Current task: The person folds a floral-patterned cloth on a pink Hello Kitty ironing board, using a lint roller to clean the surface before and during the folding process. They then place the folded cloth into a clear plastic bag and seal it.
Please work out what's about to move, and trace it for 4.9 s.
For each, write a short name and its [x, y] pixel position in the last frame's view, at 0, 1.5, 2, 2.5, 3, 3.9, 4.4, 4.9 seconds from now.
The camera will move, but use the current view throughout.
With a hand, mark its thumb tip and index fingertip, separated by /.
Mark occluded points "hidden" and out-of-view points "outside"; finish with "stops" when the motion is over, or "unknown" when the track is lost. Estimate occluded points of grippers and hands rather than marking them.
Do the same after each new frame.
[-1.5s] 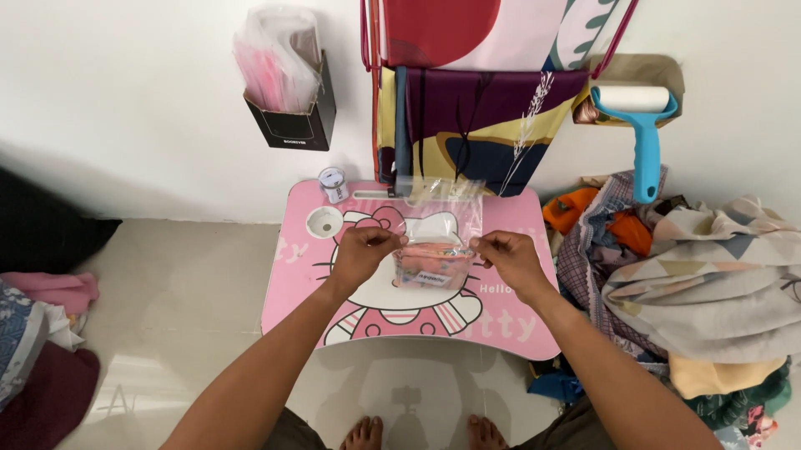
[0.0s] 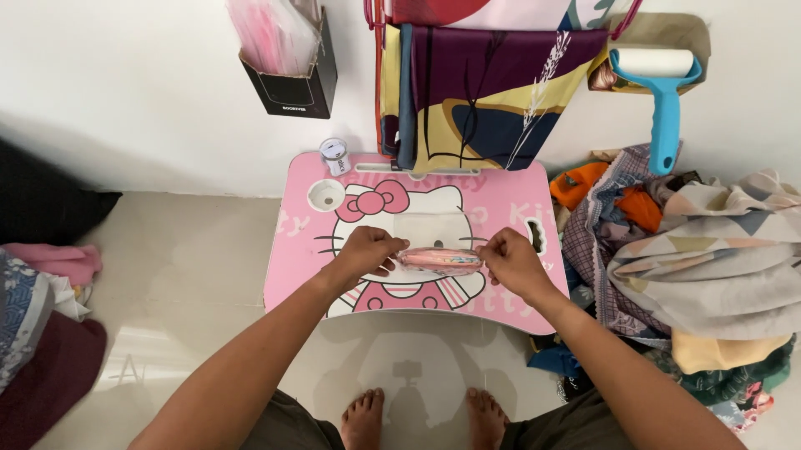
left hand: [405, 246]/[398, 256] [416, 233]/[414, 252] [408, 259]/[395, 242] [413, 246]/[397, 215] [449, 257]/[440, 229] stops
right hand: [481, 251]/[488, 253] [471, 229]/[474, 236] [460, 243]/[477, 222] [460, 247]/[473, 219] [447, 260]/[446, 227] [439, 254]/[443, 227] stops

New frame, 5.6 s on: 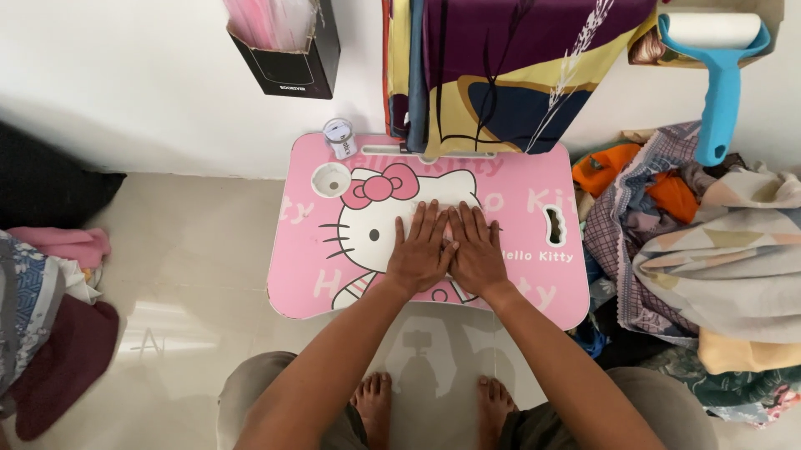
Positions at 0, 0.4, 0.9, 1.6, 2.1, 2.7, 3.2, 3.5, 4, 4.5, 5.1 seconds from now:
pink floral cloth in a clear labeled plastic bag: [448, 235] [449, 235] [448, 235] [449, 234] [451, 240] [454, 242] [456, 225] [456, 232] [458, 210] [460, 228] [456, 229]
right hand: [446, 243]/[452, 212] [446, 242]/[453, 212] [446, 244]/[453, 211] [449, 245]/[453, 211] [460, 231]/[493, 191] [472, 226]/[487, 207] [475, 224]/[481, 202] [478, 245]/[481, 226] [483, 203]/[485, 202] [483, 222]/[498, 213] [457, 235]/[466, 203]

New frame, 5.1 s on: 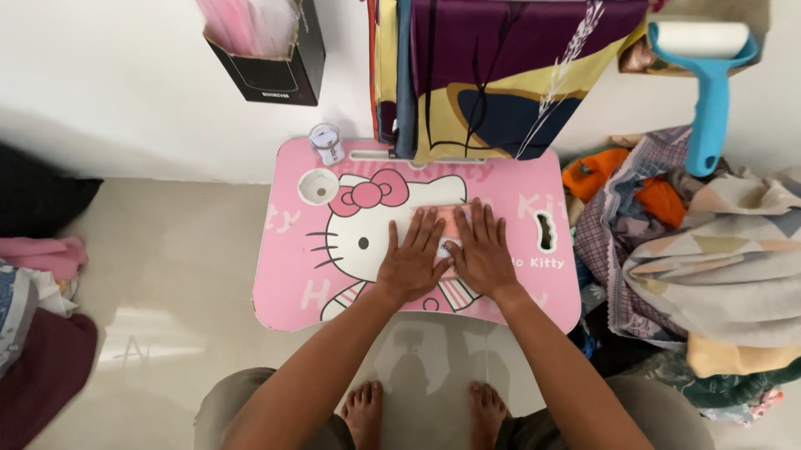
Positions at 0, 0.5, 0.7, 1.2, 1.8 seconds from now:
pink floral cloth in a clear labeled plastic bag: [448, 238] [446, 237] [447, 236] [453, 241] [487, 229]
left hand: [451, 259]/[441, 221] [449, 256]/[440, 220] [448, 256]/[439, 220] [438, 243]/[417, 201] [470, 218]/[450, 181]
right hand: [449, 244]/[458, 211] [446, 241]/[458, 207] [446, 241]/[458, 207] [462, 236]/[490, 198] [510, 211]/[529, 190]

